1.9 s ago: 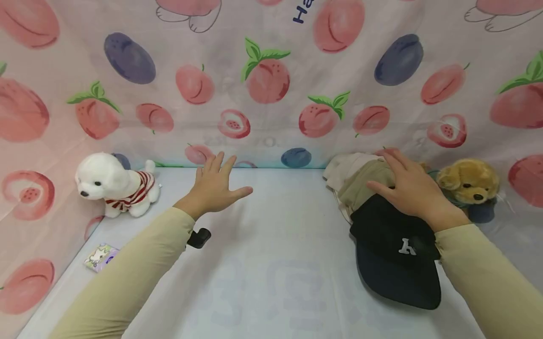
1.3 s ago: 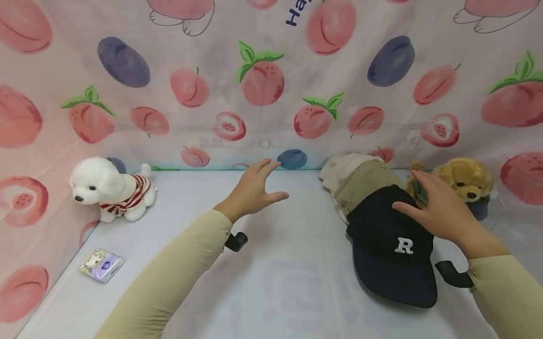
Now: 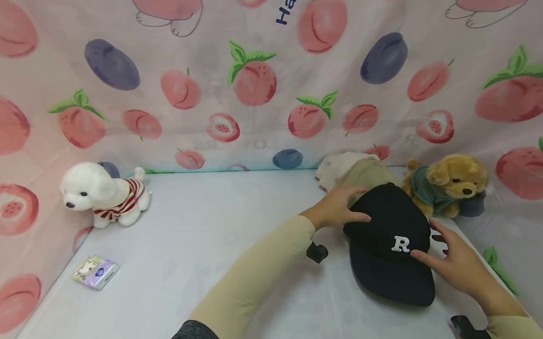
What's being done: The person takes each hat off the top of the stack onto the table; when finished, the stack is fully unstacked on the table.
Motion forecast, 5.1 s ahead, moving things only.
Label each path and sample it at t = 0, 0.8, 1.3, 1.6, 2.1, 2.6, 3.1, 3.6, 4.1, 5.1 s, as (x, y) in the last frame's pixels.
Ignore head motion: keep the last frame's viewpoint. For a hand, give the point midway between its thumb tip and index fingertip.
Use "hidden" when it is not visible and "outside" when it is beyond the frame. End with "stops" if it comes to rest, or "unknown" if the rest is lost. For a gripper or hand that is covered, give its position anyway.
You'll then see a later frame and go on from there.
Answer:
navy baseball cap with white R: (389, 242) (391, 243) (391, 243) (391, 243) (393, 244) (393, 245) (394, 246) (393, 245) (393, 244) (378, 228)
left hand: (370, 203) (379, 207) (380, 208) (382, 209) (389, 212) (392, 216) (389, 217) (387, 217) (381, 214) (357, 195)
right hand: (420, 233) (422, 245) (422, 243) (423, 243) (423, 243) (425, 243) (422, 246) (424, 245) (424, 240) (409, 226)

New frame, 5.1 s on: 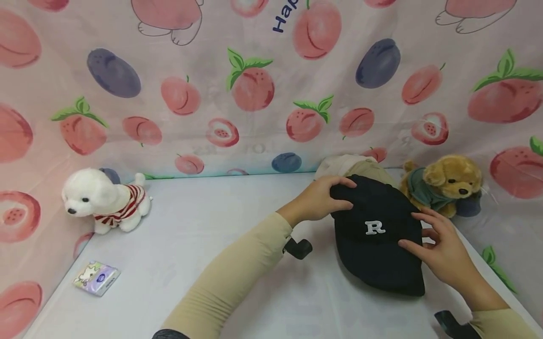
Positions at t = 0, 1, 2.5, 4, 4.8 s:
navy baseball cap with white R: (376, 229) (351, 218) (285, 203) (230, 197) (213, 196)
left hand: (355, 196) (332, 185) (266, 174) (218, 166) (202, 163)
right hand: (406, 226) (378, 216) (313, 208) (256, 205) (239, 202)

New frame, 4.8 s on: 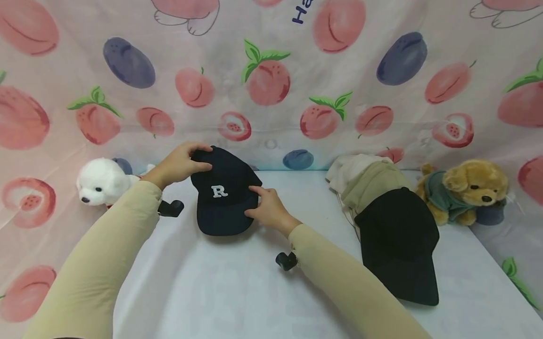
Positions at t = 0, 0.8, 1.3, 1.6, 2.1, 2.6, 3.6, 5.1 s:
navy baseball cap with white R: (224, 191) (220, 191) (216, 192) (211, 192) (204, 193) (195, 191) stops
left hand: (214, 158) (213, 160) (215, 164) (210, 164) (202, 165) (192, 163) (200, 157) (327, 208)
right hand: (249, 198) (242, 199) (238, 201) (235, 204) (234, 206) (236, 204) (246, 198) (377, 225)

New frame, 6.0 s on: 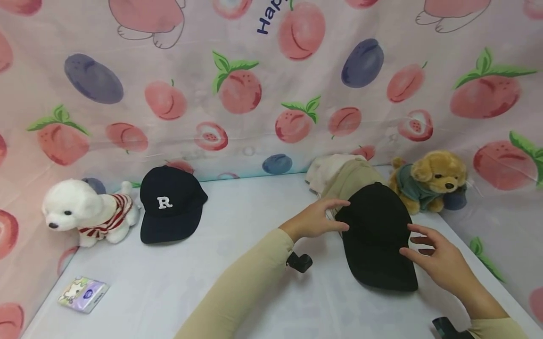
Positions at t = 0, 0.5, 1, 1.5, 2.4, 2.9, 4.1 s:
plain black baseball cap: (378, 235) (379, 235) (378, 235) (379, 235) (381, 238) (382, 239) (355, 232)
left hand: (351, 215) (359, 211) (360, 210) (362, 210) (371, 209) (372, 210) (339, 195)
right hand: (403, 236) (407, 244) (405, 246) (406, 246) (409, 246) (410, 249) (384, 235)

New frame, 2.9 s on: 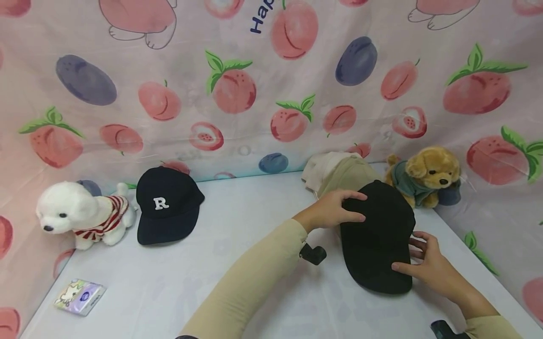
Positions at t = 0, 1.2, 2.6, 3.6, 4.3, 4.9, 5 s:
plain black baseball cap: (378, 235) (350, 230) (318, 221) (277, 211) (253, 205) (237, 201) (235, 201)
left hand: (367, 208) (334, 193) (302, 187) (256, 180) (235, 172) (218, 169) (218, 169)
right hand: (405, 246) (379, 232) (346, 226) (306, 220) (281, 216) (261, 211) (259, 210)

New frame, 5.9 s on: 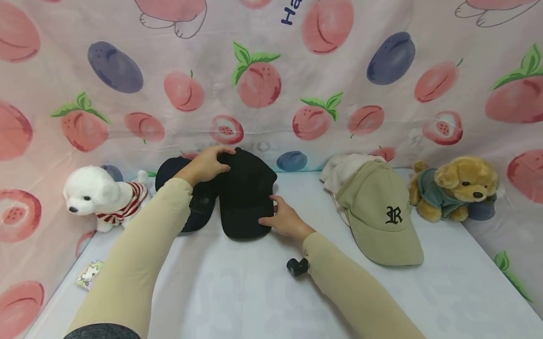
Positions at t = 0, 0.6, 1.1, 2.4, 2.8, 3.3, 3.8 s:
left hand: (234, 161) (230, 158) (224, 158) (234, 172) (251, 175) (278, 185) (302, 195)
right hand: (266, 207) (260, 206) (258, 205) (269, 202) (292, 205) (326, 217) (352, 223)

